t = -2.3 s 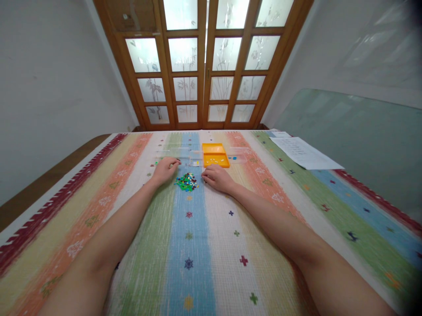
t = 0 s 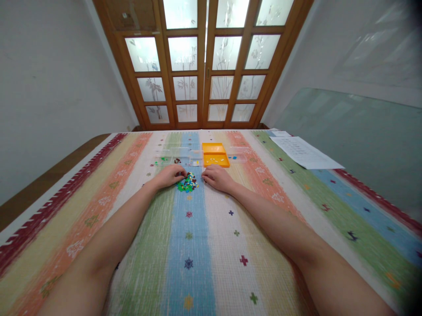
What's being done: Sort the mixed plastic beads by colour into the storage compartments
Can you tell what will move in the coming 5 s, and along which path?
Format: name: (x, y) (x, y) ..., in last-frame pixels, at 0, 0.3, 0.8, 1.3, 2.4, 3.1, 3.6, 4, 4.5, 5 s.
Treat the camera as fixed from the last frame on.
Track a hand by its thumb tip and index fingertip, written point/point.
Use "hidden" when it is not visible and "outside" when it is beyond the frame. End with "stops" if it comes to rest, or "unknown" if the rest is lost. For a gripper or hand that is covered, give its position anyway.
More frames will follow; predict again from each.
green bead: (185, 175) (182, 169) (165, 157) (159, 158) hidden hidden hidden hidden hidden hidden
green bead: hidden hidden hidden hidden (184, 174) (169, 158) (156, 156) hidden hidden hidden
left hand: (185, 178)/(186, 179) (182, 171)/(182, 171) (166, 158)/(165, 157) (159, 158)/(159, 158) (185, 175)/(185, 175) (169, 159)/(169, 159) (155, 154)/(153, 155) (156, 155)/(155, 154) (181, 175)/(182, 176) (187, 182)/(191, 181)

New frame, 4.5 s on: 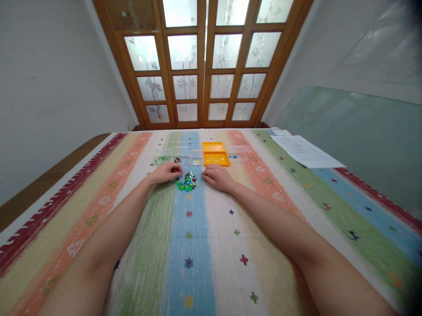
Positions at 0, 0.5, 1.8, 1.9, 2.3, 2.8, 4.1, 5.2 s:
green bead: hidden (187, 178) (160, 156) (162, 157) hidden hidden hidden hidden
white bead: hidden hidden hidden (194, 176) (197, 170) (207, 159) hidden hidden
dark brown bead: hidden hidden hidden hidden hidden hidden (190, 172) (182, 162)
left hand: (181, 175)/(182, 176) (187, 181)/(191, 180) (160, 158)/(161, 154) (161, 158)/(162, 154) (168, 159)/(171, 157) (181, 167)/(184, 166) (189, 173)/(192, 173) (182, 164)/(186, 162)
right hand: (203, 177)/(202, 178) (203, 177)/(202, 178) (198, 182)/(190, 178) (198, 182)/(190, 179) (201, 175)/(194, 172) (215, 157)/(206, 157) (205, 176)/(205, 178) (206, 173)/(205, 176)

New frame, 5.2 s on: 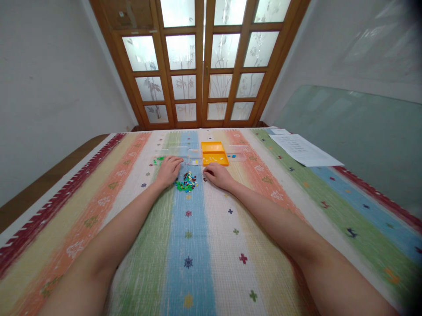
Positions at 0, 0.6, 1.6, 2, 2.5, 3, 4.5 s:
dark brown bead: hidden (200, 178) (190, 164) (179, 161) hidden hidden hidden
left hand: (181, 164)/(185, 162) (199, 181)/(204, 178) (188, 167)/(193, 165) (179, 163)/(182, 159) (183, 166)/(187, 162) (189, 173)/(193, 173) (177, 166)/(180, 166)
right hand: (205, 173)/(204, 175) (208, 169)/(207, 171) (208, 169)/(207, 171) (207, 175)/(207, 178) (204, 181)/(204, 182) (219, 160)/(218, 159) (201, 159)/(199, 160)

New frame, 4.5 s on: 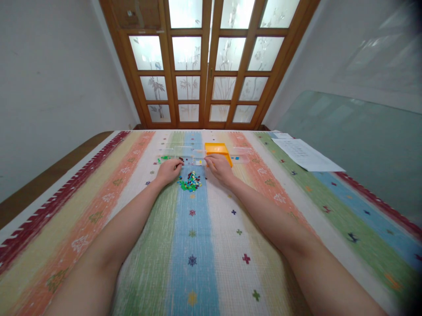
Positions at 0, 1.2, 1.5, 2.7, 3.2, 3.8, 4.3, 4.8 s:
pale yellow bead: hidden (200, 184) (198, 179) (203, 164) hidden hidden hidden hidden
white bead: hidden hidden hidden hidden hidden (201, 173) (203, 169) (211, 159)
left hand: (181, 166)/(184, 166) (183, 169)/(186, 169) (183, 168)/(186, 168) (191, 175)/(198, 175) (192, 174)/(199, 171) (191, 173)/(194, 173) (191, 173)/(195, 174) (186, 171)/(192, 172)
right hand: (206, 160)/(203, 161) (204, 185)/(201, 186) (201, 180)/(200, 181) (205, 166)/(202, 166) (208, 172)/(205, 172) (204, 176)/(199, 175) (205, 173)/(202, 174) (211, 166)/(208, 161)

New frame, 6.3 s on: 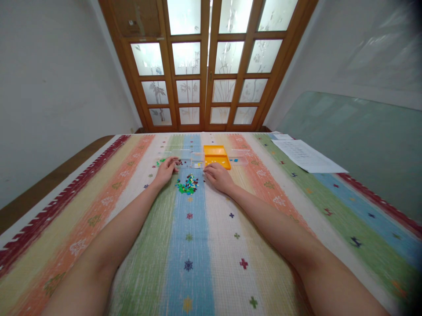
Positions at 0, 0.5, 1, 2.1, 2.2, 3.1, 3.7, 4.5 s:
green bead: hidden hidden (179, 181) (163, 159) (160, 158) hidden hidden hidden
green bead: hidden hidden hidden hidden hidden hidden (181, 188) (172, 160)
left hand: (176, 163)/(179, 160) (178, 177)/(178, 178) (177, 183)/(178, 182) (164, 159)/(164, 159) (161, 159)/(161, 158) (180, 179)/(181, 178) (181, 193)/(182, 189) (173, 161)/(171, 162)

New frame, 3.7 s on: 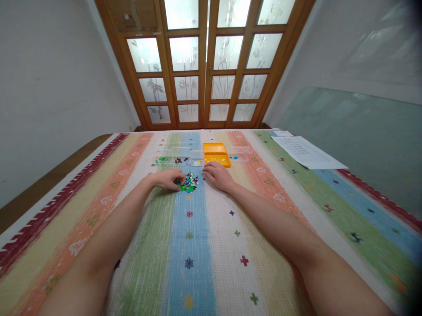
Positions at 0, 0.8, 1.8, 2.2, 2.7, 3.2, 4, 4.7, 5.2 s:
green bead: (181, 186) (171, 158) hidden hidden hidden hidden hidden hidden hidden
blue bead: hidden hidden hidden hidden hidden (195, 184) (200, 179) (234, 153) (235, 158)
left hand: (180, 191)/(182, 187) (172, 160)/(170, 161) (178, 169)/(178, 169) (180, 178)/(181, 178) (182, 177)/(182, 178) (182, 175)/(182, 177) (182, 174)/(182, 177) (186, 176)/(189, 171) (187, 177)/(191, 176)
right hand: (205, 173)/(202, 173) (205, 173)/(202, 173) (205, 173)/(202, 174) (205, 173)/(202, 174) (202, 182)/(199, 183) (197, 187)/(194, 186) (203, 183)/(200, 182) (237, 153)/(234, 153) (219, 165)/(215, 165)

